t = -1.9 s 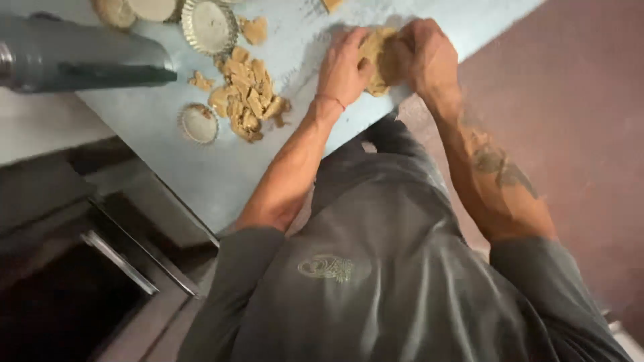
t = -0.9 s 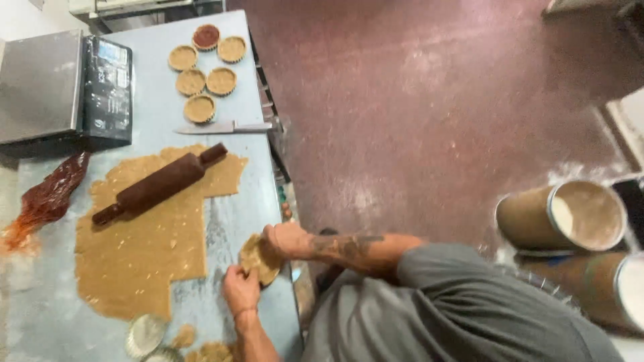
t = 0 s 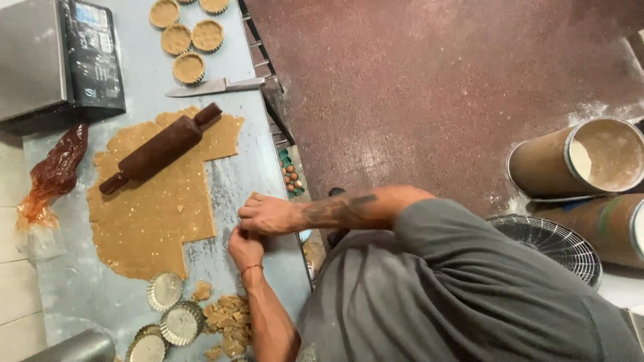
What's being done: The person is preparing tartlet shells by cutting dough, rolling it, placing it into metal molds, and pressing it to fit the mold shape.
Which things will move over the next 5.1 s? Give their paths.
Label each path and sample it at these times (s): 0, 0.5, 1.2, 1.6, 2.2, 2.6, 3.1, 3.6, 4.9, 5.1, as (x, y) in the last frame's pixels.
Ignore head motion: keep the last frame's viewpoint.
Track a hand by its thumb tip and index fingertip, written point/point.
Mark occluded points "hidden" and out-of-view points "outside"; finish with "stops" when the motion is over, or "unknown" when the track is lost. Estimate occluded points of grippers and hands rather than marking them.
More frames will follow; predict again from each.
dough-lined fluted tartlet mold: (256, 233) (259, 238) (255, 230) (265, 235) (267, 219) (276, 216) (266, 223) (210, 209) (362, 68) (377, 40)
left hand: (253, 229)/(250, 226) (253, 237)/(248, 234) (244, 240)/(235, 228) (262, 237)/(247, 224) (268, 243)/(246, 239) (256, 259)/(250, 246) (251, 226)/(245, 223) (186, 213)/(179, 202) (343, 59)/(341, 58) (357, 37)/(350, 20)
right hand: (247, 230)/(244, 226) (256, 240)/(237, 231) (247, 236)/(236, 225) (260, 236)/(238, 223) (264, 208)/(253, 205) (267, 181)/(264, 180) (283, 215)/(283, 211) (258, 185)/(253, 199) (376, 54)/(355, 41) (390, 20)/(369, 10)

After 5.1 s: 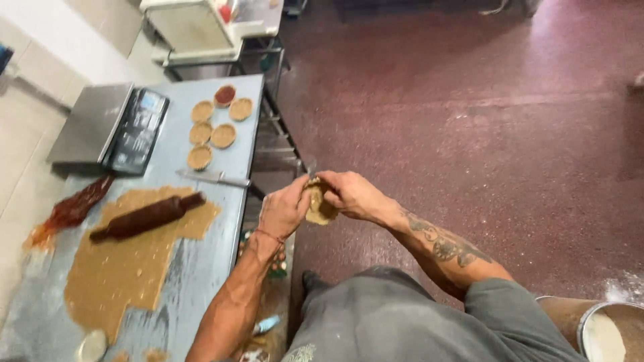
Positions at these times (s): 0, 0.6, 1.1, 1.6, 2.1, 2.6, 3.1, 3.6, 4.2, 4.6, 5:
dough-lined fluted tartlet mold: (319, 201) (330, 160) (348, 157) (337, 158) (341, 164) (344, 213) (340, 204) (338, 191) (334, 177) (340, 185) (340, 197)
left hand: (306, 193)/(305, 177) (323, 172)/(311, 147) (344, 167)/(335, 153) (349, 173)/(330, 155) (332, 165)/(328, 145) (335, 195)/(335, 189) (325, 197)/(325, 190) (324, 198)/(323, 181) (325, 186)/(323, 168) (343, 197)/(338, 184) (335, 200)/(331, 184)
right hand: (327, 193)/(316, 177) (343, 159)/(346, 147) (359, 159)/(351, 157) (354, 151)/(353, 149) (359, 156)/(348, 146) (344, 192)/(344, 190) (345, 196)/(348, 196) (351, 190)/(353, 186) (349, 185)/(351, 167) (353, 188)/(351, 174) (353, 192)/(346, 172)

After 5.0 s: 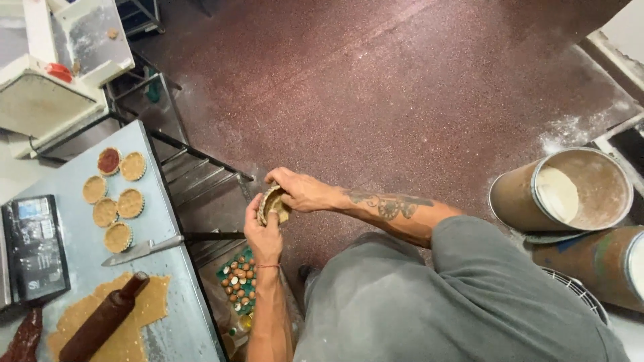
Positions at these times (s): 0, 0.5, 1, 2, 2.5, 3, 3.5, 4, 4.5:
dough-lined fluted tartlet mold: (273, 205) (256, 196) (254, 198) (225, 248) (138, 235) hidden hidden hidden hidden
cut square of dough: hidden hidden hidden hidden (119, 309) (170, 289) (176, 302) (177, 312) (177, 312)
dark wooden rolling pin: (102, 322) (102, 322) (102, 322) (102, 322) (102, 322) (102, 322) (92, 291) (148, 338) (137, 337)
left hand: (271, 210)/(260, 197) (260, 206)/(249, 196) (251, 203)/(251, 193) (210, 248)/(213, 239) (109, 298)/(101, 301) (157, 305)/(163, 319) (161, 315)/(164, 328) (175, 359)/(166, 361) (165, 349)/outside
right hand: (282, 195)/(266, 179) (267, 186)/(258, 176) (253, 193)/(252, 190) (221, 239)/(216, 235) (138, 220)/(123, 221) (138, 264)/(123, 264) (125, 280)/(113, 272) (189, 304)/(166, 285) (168, 295)/(150, 292)

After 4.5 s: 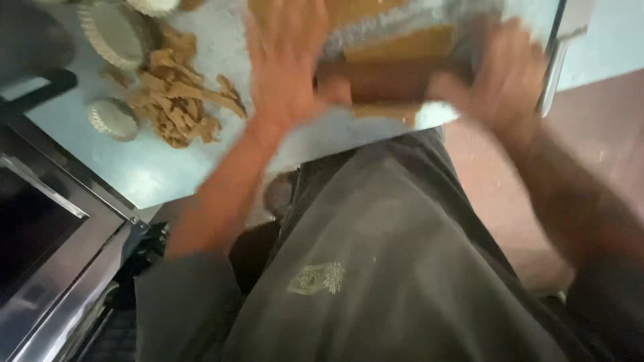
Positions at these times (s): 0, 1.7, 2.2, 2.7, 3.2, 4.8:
fluted metal tartlet mold: (153, 4) hidden hidden hidden (363, 101) (376, 90)
cut square of dough: (394, 60) (413, 117) (454, 80) (416, 174) (368, 146) (372, 89)
left hand: (352, 84)/(313, 16) (410, 99)/(397, 101) unknown
right hand: (437, 84)/(460, 53) (432, 88)/(421, 50) (447, 99)/(447, 81) (429, 192)/(439, 154) (391, 149)/(398, 148) (397, 81)/(397, 69)

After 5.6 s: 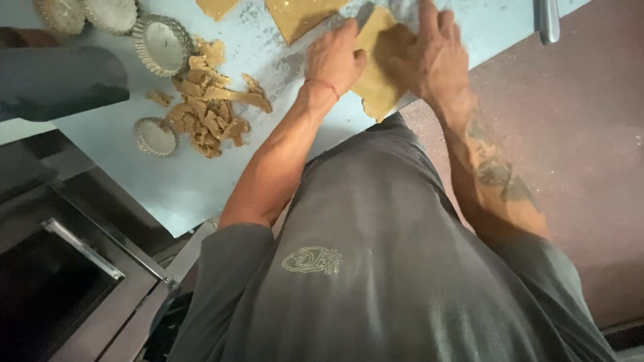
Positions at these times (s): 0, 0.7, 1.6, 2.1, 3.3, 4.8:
fluted metal tartlet mold: (386, 60) (385, 61) (389, 60) (392, 55) (375, 44) (391, 49)
cut square of dough: (385, 62) (385, 64) (389, 62) (388, 58) (371, 51) (390, 52)
left hand: (355, 51)/(351, 40) (370, 73)/(349, 49) (377, 43)/(363, 38) (372, 28)/(378, 19) (338, 61)/(341, 51) (374, 46)/(369, 13)
right hand: (401, 51)/outside (382, 70)/(413, 10) (392, 54)/(416, 45) (372, 93)/(379, 49) (351, 76)/(343, 28) (406, 23)/(431, 20)

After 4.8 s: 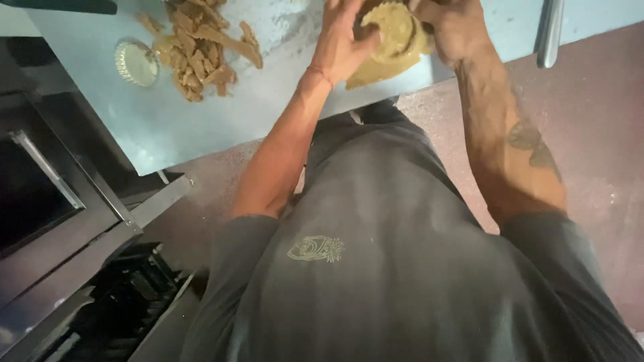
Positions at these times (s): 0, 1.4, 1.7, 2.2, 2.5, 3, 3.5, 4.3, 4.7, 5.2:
fluted metal tartlet mold: (390, 29) outside (365, 19) (526, 193) (565, 233) (606, 253) (589, 246) (578, 218) (590, 202) (610, 234)
cut square of dough: (390, 33) outside (365, 19) (524, 196) (562, 234) (601, 254) (583, 248) (578, 218) (590, 202) (610, 234)
left hand: (376, 23)/outside outside (348, 23)/outside (526, 192)/(542, 167) (574, 218)/(615, 195) (609, 224)/outside (610, 233)/outside (581, 204)/(624, 191) (564, 200)/(599, 185) (599, 225)/(635, 218)
right hand: (413, 8)/(436, 10) outside (397, 27)/(400, 24) (571, 183)/(560, 176) (613, 230)/(623, 222) outside outside (610, 233)/(629, 214) (578, 211)/(622, 209) (605, 246)/outside

